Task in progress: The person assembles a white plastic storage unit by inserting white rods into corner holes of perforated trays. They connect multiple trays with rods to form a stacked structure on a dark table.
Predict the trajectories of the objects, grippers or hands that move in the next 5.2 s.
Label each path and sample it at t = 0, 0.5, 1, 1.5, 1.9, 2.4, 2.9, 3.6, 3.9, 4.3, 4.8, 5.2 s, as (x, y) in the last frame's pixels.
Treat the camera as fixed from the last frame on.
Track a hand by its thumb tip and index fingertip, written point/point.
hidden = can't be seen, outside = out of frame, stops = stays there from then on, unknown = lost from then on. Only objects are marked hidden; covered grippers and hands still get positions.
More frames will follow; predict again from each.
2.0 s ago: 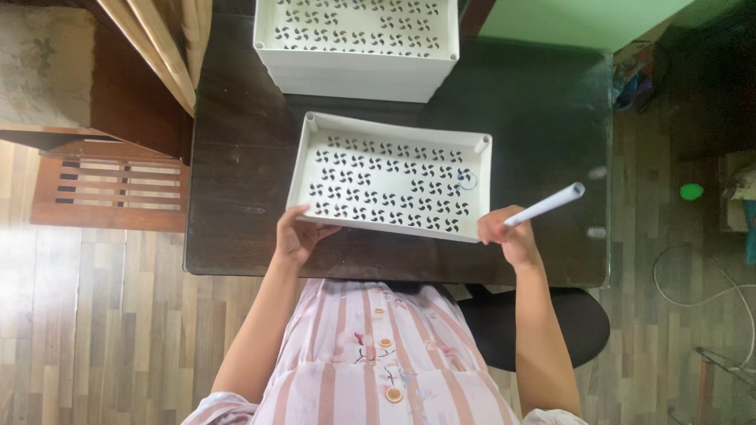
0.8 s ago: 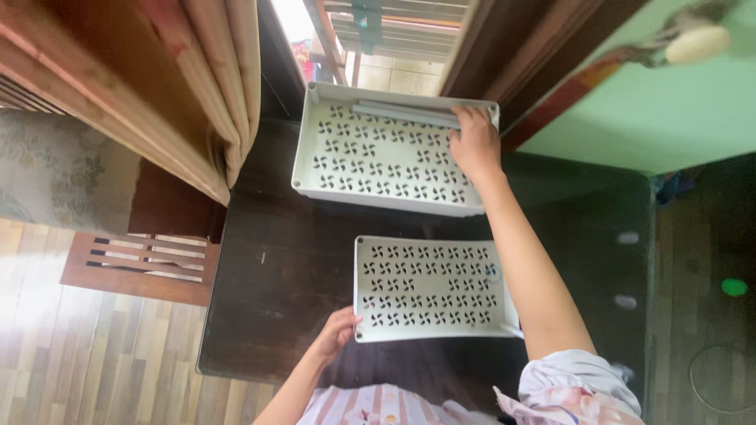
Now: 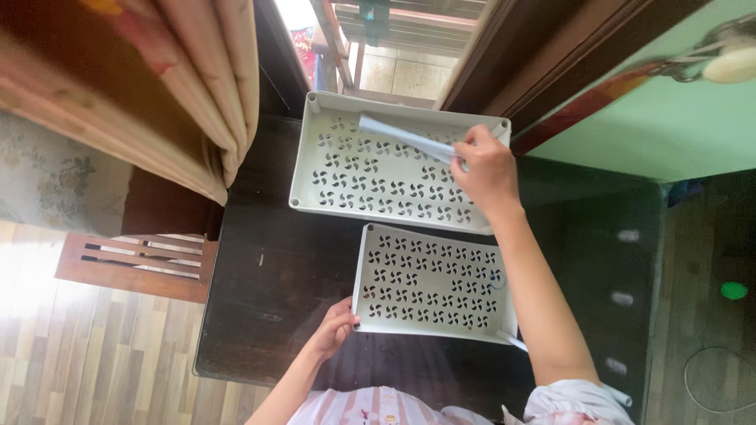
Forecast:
white perforated tray with blue mark: (433, 283) (434, 292) (427, 302) (421, 301) (422, 315) (423, 317) (406, 312) (392, 317) (408, 324) (457, 345) (453, 328) (496, 355)
white plastic rod: (565, 368) (582, 361) (578, 366) (569, 373) (559, 411) (549, 419) (543, 390) (512, 377) (502, 400) outside (522, 389) outside
white plastic rod: (419, 142) (502, 346) (451, 395) (451, 404) outside outside outside outside outside outside outside outside
left hand: (358, 318)/(370, 299) (362, 348)/(373, 317) (361, 362)/(372, 330) (370, 344)/(371, 314) (377, 350)/(383, 324) (385, 357)/(384, 331) (376, 358)/(374, 333) (385, 366)/(375, 342) (407, 373)/(397, 343) (440, 409)/(429, 340) (449, 390)/(435, 334) (464, 416)/(461, 346)
right hand: (457, 155)/(455, 149) (455, 321)/(456, 314) (427, 377)/(411, 374) (424, 390)/(407, 390) outside/(405, 422) outside outside outside/(437, 409) outside/(455, 418) outside outside/(477, 423) outside

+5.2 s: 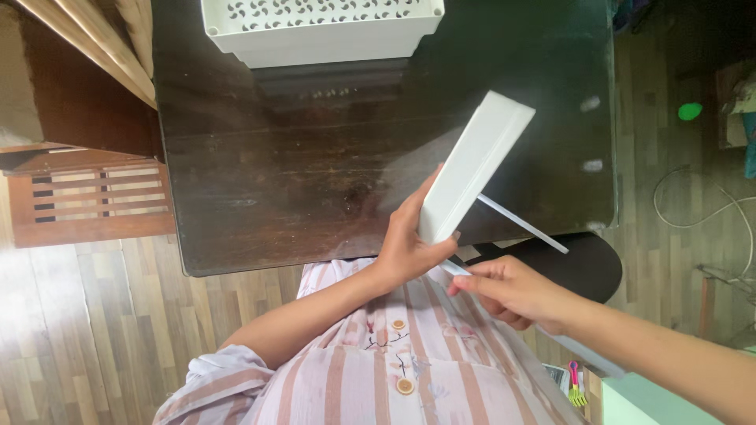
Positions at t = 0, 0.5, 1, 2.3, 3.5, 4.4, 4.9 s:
white perforated tray with blue mark: (475, 168) (420, 185) (436, 199) (401, 191) (409, 171) stops
white plastic rod: (523, 223) (533, 122) (471, 52) (319, 113) (425, 63) (427, 65) (458, 76)
white plastic rod: (532, 319) (571, 280) (586, 216) (527, 106) (559, 119) (553, 124) (554, 140)
white plastic rod: hidden hidden outside (405, 10) (457, 231) (446, 266) (453, 252)
left hand: (452, 236)/(438, 169) (338, 203)/(377, 193) (362, 131)/(363, 133) (324, 235)/(329, 205) (355, 213)/(354, 181) (352, 214)/(352, 181) (359, 219)/(354, 183)
right hand: (464, 281)/(456, 300) (483, 294)/(486, 282) (539, 237)/(550, 235) (445, 44)/(448, 34) (408, 237)/(410, 230) (391, 263)/(393, 259) (383, 250)/(390, 246)

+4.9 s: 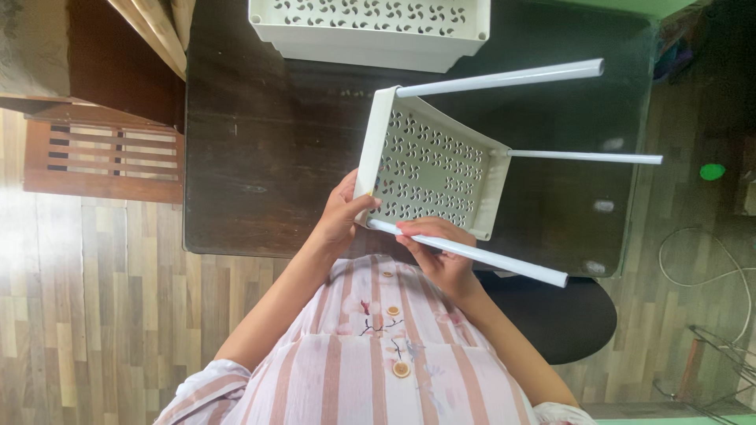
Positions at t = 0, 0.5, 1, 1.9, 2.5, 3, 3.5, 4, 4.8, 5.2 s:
white perforated tray with blue mark: (431, 165) (450, 167) (450, 147) (454, 170) (444, 170) (467, 181) (427, 191) (398, 189) (391, 188) (391, 188)
white plastic rod: (500, 79) (513, 52) (576, 58) (605, 108) (606, 94) (652, 190) (355, 58) (330, 80) (303, 112) (303, 112)
white plastic rod: (585, 156) (603, 148) (571, 143) (573, 191) (562, 172) (584, 215) (649, 162) (548, 153) (518, 158) (518, 158)
white plastic rod: (467, 250) (505, 223) (569, 233) (552, 273) (581, 287) (530, 349) (294, 243) (305, 218) (287, 232) (287, 232)
white perforated tray: (369, 15) (369, 15) (369, 15) (369, 15) (369, 15) (369, 15) (369, 15) (369, 15) (369, 15) outside
left hand: (377, 205)/(378, 169) (407, 192)/(410, 167) (430, 188)/(424, 155) (426, 203)/(426, 176) (424, 222)/(417, 187) (423, 232)/(433, 183) (321, 197)/(343, 177) (312, 193)/(326, 180) (255, 85)/(254, 67) (282, 38)/(282, 16)
right hand: (400, 235)/(407, 231) (428, 257)/(439, 227) (526, 241)/(535, 207) (520, 277)/(529, 265) (523, 310)/(527, 281) (492, 319)/(483, 344) (727, 228)/(697, 209) (479, 192)/(489, 172) (526, 76)/(513, 81) (512, 46)/(505, 58)

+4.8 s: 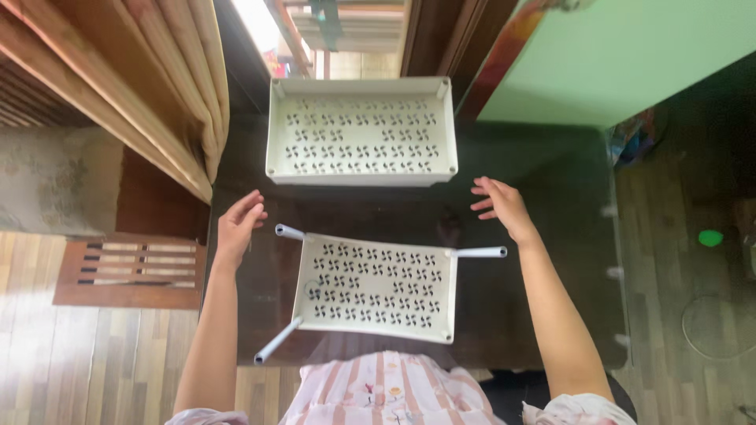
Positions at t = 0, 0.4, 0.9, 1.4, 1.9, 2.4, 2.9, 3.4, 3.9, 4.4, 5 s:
white perforated tray with blue mark: (376, 287) (376, 287) (376, 287) (376, 287) (375, 285) (374, 280) (365, 273) (365, 278) (363, 268) stops
white plastic rod: (291, 233) (291, 233) (291, 233) (291, 233) (293, 232) (290, 229) (282, 214) (280, 228) (278, 217) (279, 218) (283, 210)
white plastic rod: (480, 253) (480, 253) (480, 253) (480, 253) (480, 250) (478, 249) (466, 235) (463, 235) (464, 224) stops
white plastic rod: (278, 340) (278, 340) (278, 340) (278, 340) (281, 339) (278, 334) (267, 318) (267, 328) (265, 317) (265, 320) (262, 309)
white perforated tray: (360, 130) (374, 139) (539, 194) (540, 218) (516, 206) stops
white plastic rod: hidden hidden (383, 120) (383, 120) (383, 120) (374, 118) (573, 192) (497, 359) (473, 352) (464, 343) (480, 335)
left hand: (258, 210)/(257, 196) (278, 179)/(279, 162) (255, 261)/(252, 249) (290, 306)/(291, 299) (308, 333)/(298, 311) (306, 322)/(297, 315) (347, 334)/(336, 346) (376, 314)/(389, 328) (376, 310)/(388, 315) (376, 313)/(389, 317) (372, 311)/(386, 320)
right hand: (484, 183)/(476, 186) (465, 165)/(462, 173) (573, 271)/(567, 272) (557, 287)/(552, 289) (471, 149)/(471, 139) (403, 129)/(403, 118) (509, 147)/(517, 141) (486, 337)/(476, 324) (463, 335)/(451, 332) (455, 327)/(442, 327) (464, 322)/(446, 330)

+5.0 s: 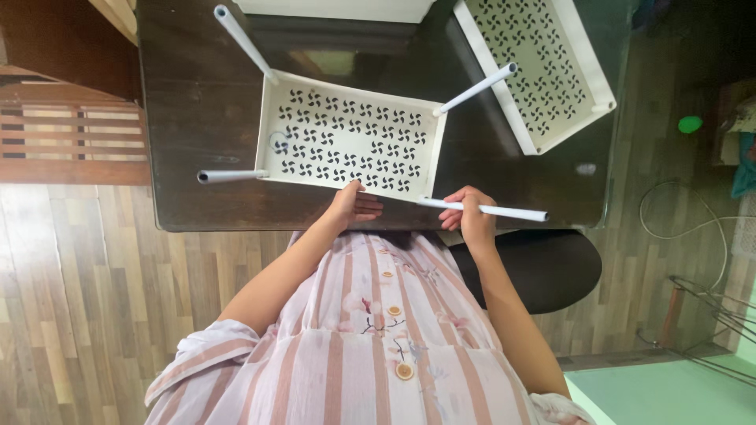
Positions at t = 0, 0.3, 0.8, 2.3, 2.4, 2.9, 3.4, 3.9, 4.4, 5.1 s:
white perforated tray with blue mark: (351, 137) (330, 143) (307, 156) (355, 73) (354, 74) (349, 74) (346, 82) (391, 95) (360, 77) (403, 72)
white plastic rod: (243, 41) (259, 22) outside hidden hidden hidden hidden hidden hidden hidden
white plastic rod: (477, 89) (466, 125) (463, 152) (602, 168) (600, 173) (594, 174) (541, 182) (604, 258) (583, 187) (538, 194)
white plastic rod: (232, 176) (195, 128) (189, 25) hidden hidden hidden hidden hidden hidden hidden
white plastic rod: (482, 209) (461, 223) (433, 242) (527, 273) (526, 275) (549, 287) (570, 309) (556, 315) (570, 328) (534, 284)
left hand: (361, 188)/(374, 199) (327, 189)/(336, 195) (296, 188)/(295, 173) (341, 115)/(314, 47) (344, 118)/(316, 48) (346, 119)/(312, 50) (361, 132)/(305, 32) (364, 166)/(330, 52) (364, 146)/(308, 49) (415, 183)/(354, 68)
right hand: (465, 197)/(445, 205) (436, 210)/(437, 201) (424, 274)/(409, 216) (490, 273)/(491, 247) (485, 277)/(486, 249) (493, 292)/(489, 262) (536, 297)/(495, 274) (505, 339)/(489, 296) (544, 334)/(501, 298) (477, 277)/(490, 293)

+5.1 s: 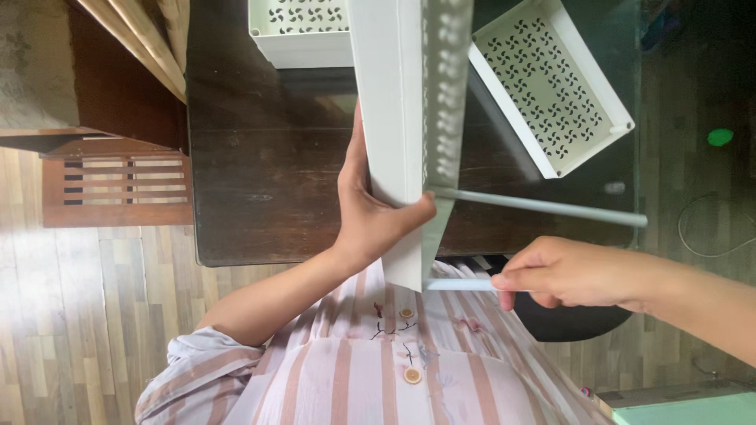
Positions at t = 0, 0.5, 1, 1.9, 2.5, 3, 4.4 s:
white perforated tray with blue mark: (408, 100) (346, 70) (322, 69) (294, 56) (326, 73) (331, 75) (328, 63)
white plastic rod: (549, 207) (602, 101) (594, 83) (591, 89) (583, 132) (582, 142) (544, 122)
white plastic rod: (543, 287) (597, 229) (598, 139) (504, 255) (573, 288) (580, 290) (566, 260)
left hand: (421, 194)/(362, 98) (354, 129)/(303, 74) (324, 130)/(285, 78) (294, 123)/(223, 53) (348, 150)/(275, 76) (370, 175)/(280, 101) (369, 167)/(253, 92)
right hand: (488, 283)/(502, 300) (518, 233)/(505, 215) (569, 203)/(553, 185) (502, 270)/(501, 246) (583, 308)/(538, 288) (549, 313)/(543, 281) (526, 276)/(541, 252)

